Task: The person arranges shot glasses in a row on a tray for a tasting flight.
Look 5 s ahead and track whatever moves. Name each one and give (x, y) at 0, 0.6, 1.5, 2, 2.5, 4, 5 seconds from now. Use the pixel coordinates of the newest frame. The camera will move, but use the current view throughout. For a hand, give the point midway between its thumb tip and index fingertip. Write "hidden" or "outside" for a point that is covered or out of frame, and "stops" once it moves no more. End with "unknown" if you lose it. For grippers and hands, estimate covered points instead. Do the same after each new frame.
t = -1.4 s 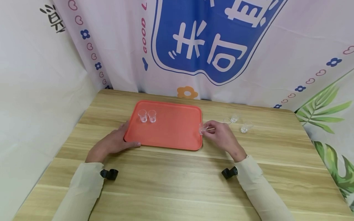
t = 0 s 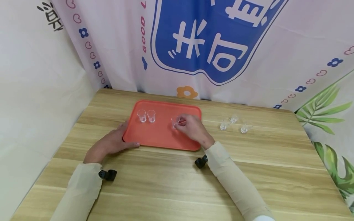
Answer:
clear shot glass: (175, 123) (167, 118) (162, 117) stops
right hand: (170, 125) (162, 121) (157, 120) (157, 120) (159, 119) (191, 129) (216, 133)

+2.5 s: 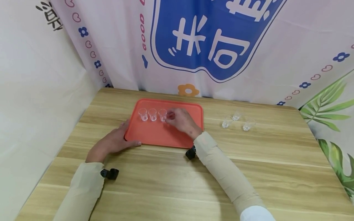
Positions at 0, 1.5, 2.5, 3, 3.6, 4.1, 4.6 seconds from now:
right hand: (160, 118) (192, 128) (218, 131) (226, 126) (223, 124) stops

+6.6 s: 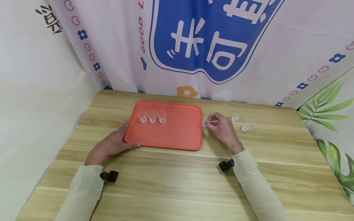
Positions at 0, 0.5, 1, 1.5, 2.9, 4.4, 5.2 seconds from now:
clear shot glass: (206, 123) (197, 120) (186, 120) (179, 119) (172, 118) stops
right hand: (201, 121) (192, 120) (182, 120) (174, 120) (167, 120) (168, 118) (185, 121)

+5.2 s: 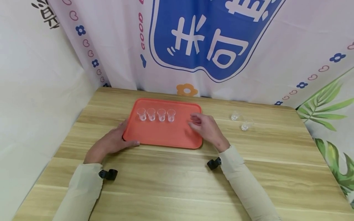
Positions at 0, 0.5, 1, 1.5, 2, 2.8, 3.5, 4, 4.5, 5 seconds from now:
right hand: (184, 120) (200, 123) (216, 126) (229, 128) (243, 125) (246, 120) (243, 124) (243, 124) (242, 125) (237, 124)

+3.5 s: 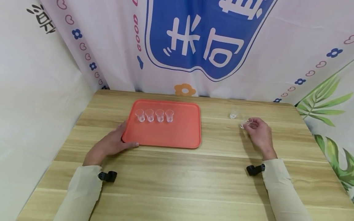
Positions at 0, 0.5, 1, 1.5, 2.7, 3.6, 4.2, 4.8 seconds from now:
clear shot glass: (244, 124) (244, 124) (244, 124) (239, 125) (212, 120) (187, 119) (182, 118) (179, 118)
right hand: (241, 122) (241, 123) (241, 123) (235, 123) (208, 118) (182, 119) (176, 118) (173, 118)

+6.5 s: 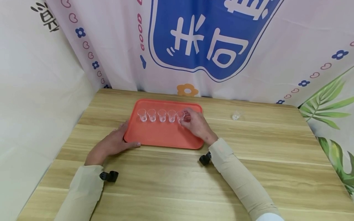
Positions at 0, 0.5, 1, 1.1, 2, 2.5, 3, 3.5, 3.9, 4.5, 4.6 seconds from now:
clear shot glass: (236, 115) (236, 115) (236, 115) (236, 115) (236, 115) (236, 115) (235, 117) (234, 117) (235, 117) (227, 116) (222, 117)
right hand: (176, 117) (184, 118) (205, 117) (211, 116) (235, 111) (234, 112) (233, 114) (233, 114) (233, 114) (223, 114) (219, 114)

